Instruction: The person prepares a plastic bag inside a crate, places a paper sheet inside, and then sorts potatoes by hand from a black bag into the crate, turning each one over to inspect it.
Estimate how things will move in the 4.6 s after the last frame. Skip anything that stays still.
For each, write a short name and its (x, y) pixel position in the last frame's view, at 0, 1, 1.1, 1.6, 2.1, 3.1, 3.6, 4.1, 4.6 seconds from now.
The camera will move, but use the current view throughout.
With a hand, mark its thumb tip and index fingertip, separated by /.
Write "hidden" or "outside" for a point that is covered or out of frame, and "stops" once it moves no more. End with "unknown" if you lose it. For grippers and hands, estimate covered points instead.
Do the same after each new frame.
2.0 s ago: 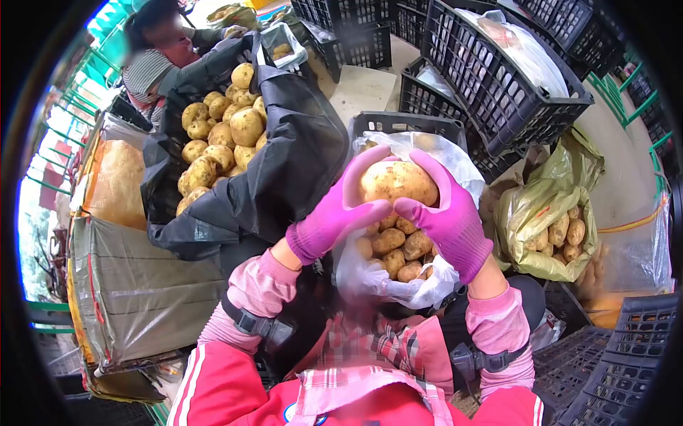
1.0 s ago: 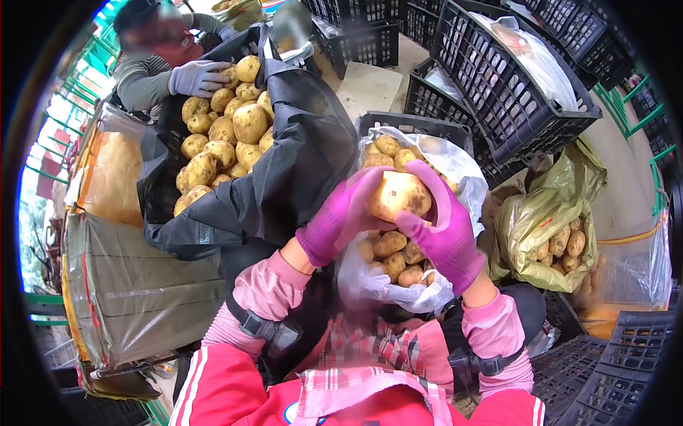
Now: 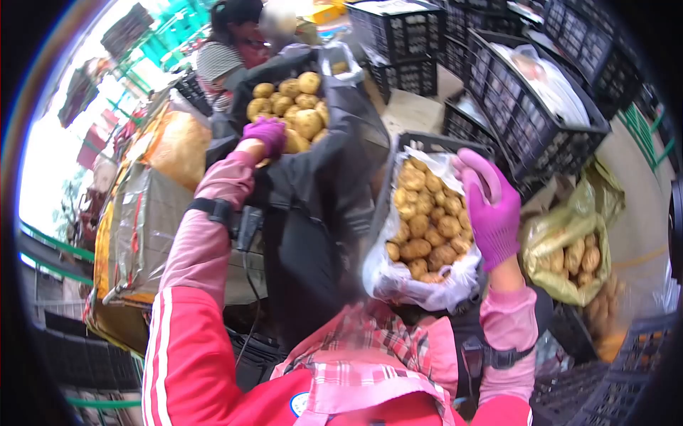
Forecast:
large smooth pale potato: hidden hidden hidden (420, 202) (417, 197) (423, 182) (422, 176) (414, 173) (286, 113)
left hand: (285, 138)/(282, 127) (390, 258)/(390, 253) (386, 260)/(386, 253) (419, 207)/(421, 191) (409, 190)/(419, 177) (402, 170)/(416, 186) (402, 166)/(422, 180) (397, 163)/(423, 167) (292, 113)/(287, 104)
right hand: (468, 173)/(465, 157) (481, 188)/(484, 166) (482, 190)/(486, 168) (433, 205)/(448, 176) (435, 174)/(425, 184) (416, 187)/(442, 161) (418, 190)/(438, 161) (425, 192)/(428, 166) (436, 183)/(432, 167)

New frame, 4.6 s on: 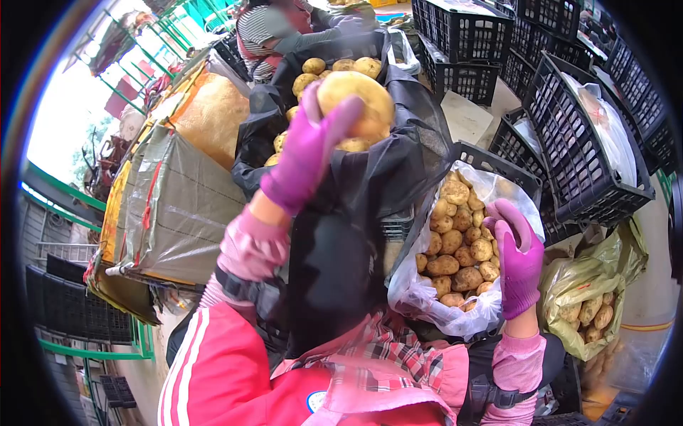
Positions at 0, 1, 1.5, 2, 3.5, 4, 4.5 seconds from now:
large smooth pale potato: (355, 106) hidden hidden hidden (339, 149) (339, 149) hidden
large knobbly blemished potato: hidden hidden hidden (476, 240) (485, 214) stops
left hand: (364, 109)/(355, 93) (404, 131)/(410, 109) (450, 277)/(446, 261) (477, 232)/(475, 239) (469, 184)/(484, 189) (471, 177)/(485, 175) (470, 216)/(475, 189)
right hand: (499, 224)/(499, 204) (528, 245)/(534, 224) (544, 242)/(549, 221) (542, 230)/(545, 210) (475, 238)/(507, 198) (478, 235)/(510, 195) (477, 235)/(513, 198)

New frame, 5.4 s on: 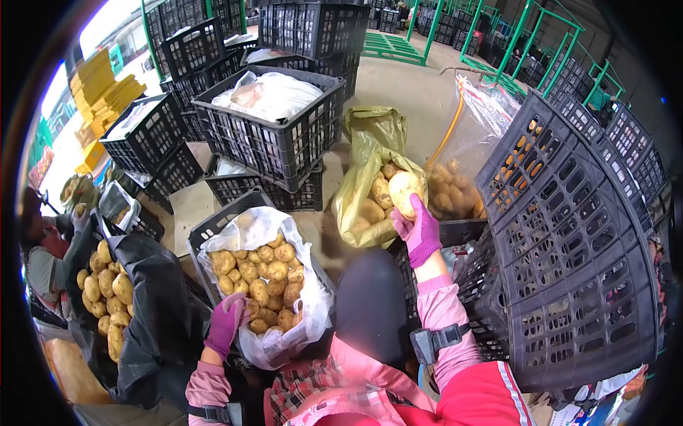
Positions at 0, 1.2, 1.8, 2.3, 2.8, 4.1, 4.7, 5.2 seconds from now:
rounded yellow potato: hidden hidden hidden hidden (229, 263) (206, 275) (205, 271) (205, 267)
smooth golden potato: hidden hidden hidden hidden (234, 297) (210, 307) (208, 306) (208, 302)
left hand: (238, 300)/(243, 296) (239, 285)/(224, 277) (264, 285)/(252, 277) (290, 260)/(286, 244) (241, 276)/(227, 246) (199, 280)/(195, 261) (192, 279)/(199, 264) (200, 277)/(195, 259)
right hand: (416, 191)/(410, 193) (236, 199)/(230, 185) (257, 185)/(250, 171) (257, 185)/(252, 171) (233, 233)/(230, 210) (207, 250)/(206, 264) (205, 250)/(205, 257) (206, 250)/(209, 248)

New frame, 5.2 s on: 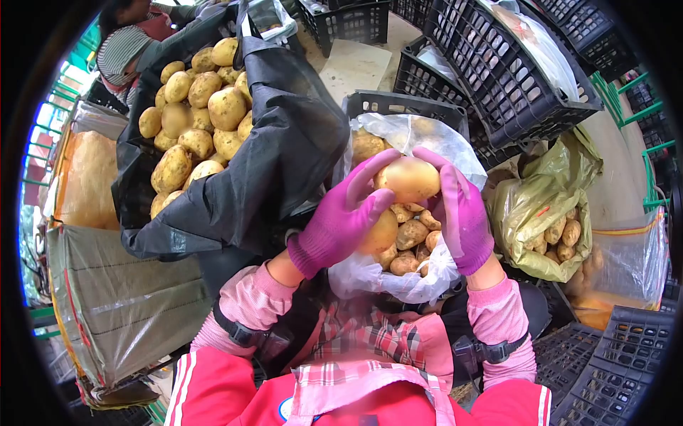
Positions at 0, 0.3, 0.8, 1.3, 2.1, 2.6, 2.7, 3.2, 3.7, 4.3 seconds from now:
rounded yellow potato: (407, 180) (405, 179) (408, 187) (393, 169) hidden hidden hidden hidden hidden hidden
smooth golden potato: (377, 230) (373, 212) (378, 218) (388, 233) (418, 209) (433, 244) (440, 246) (418, 252) (431, 259) (444, 279)
left hand: (397, 195)/(394, 154) (401, 210)/(384, 154) (406, 219)/(392, 159) (397, 198)/(377, 142) (364, 221)/(367, 191) (404, 259)/(405, 206) (415, 273)/(418, 218) (434, 280)/(412, 219) (443, 291)/(431, 231) (451, 302)/(449, 244)
right hand: (438, 169)/(420, 155) (410, 190)/(416, 148) (413, 178)/(413, 155) (426, 179)/(414, 164) (422, 253)/(415, 187) (408, 281)/(449, 185) (415, 276)/(449, 191) (443, 235)/(427, 207) (440, 216)/(427, 213) (454, 188)/(429, 211)

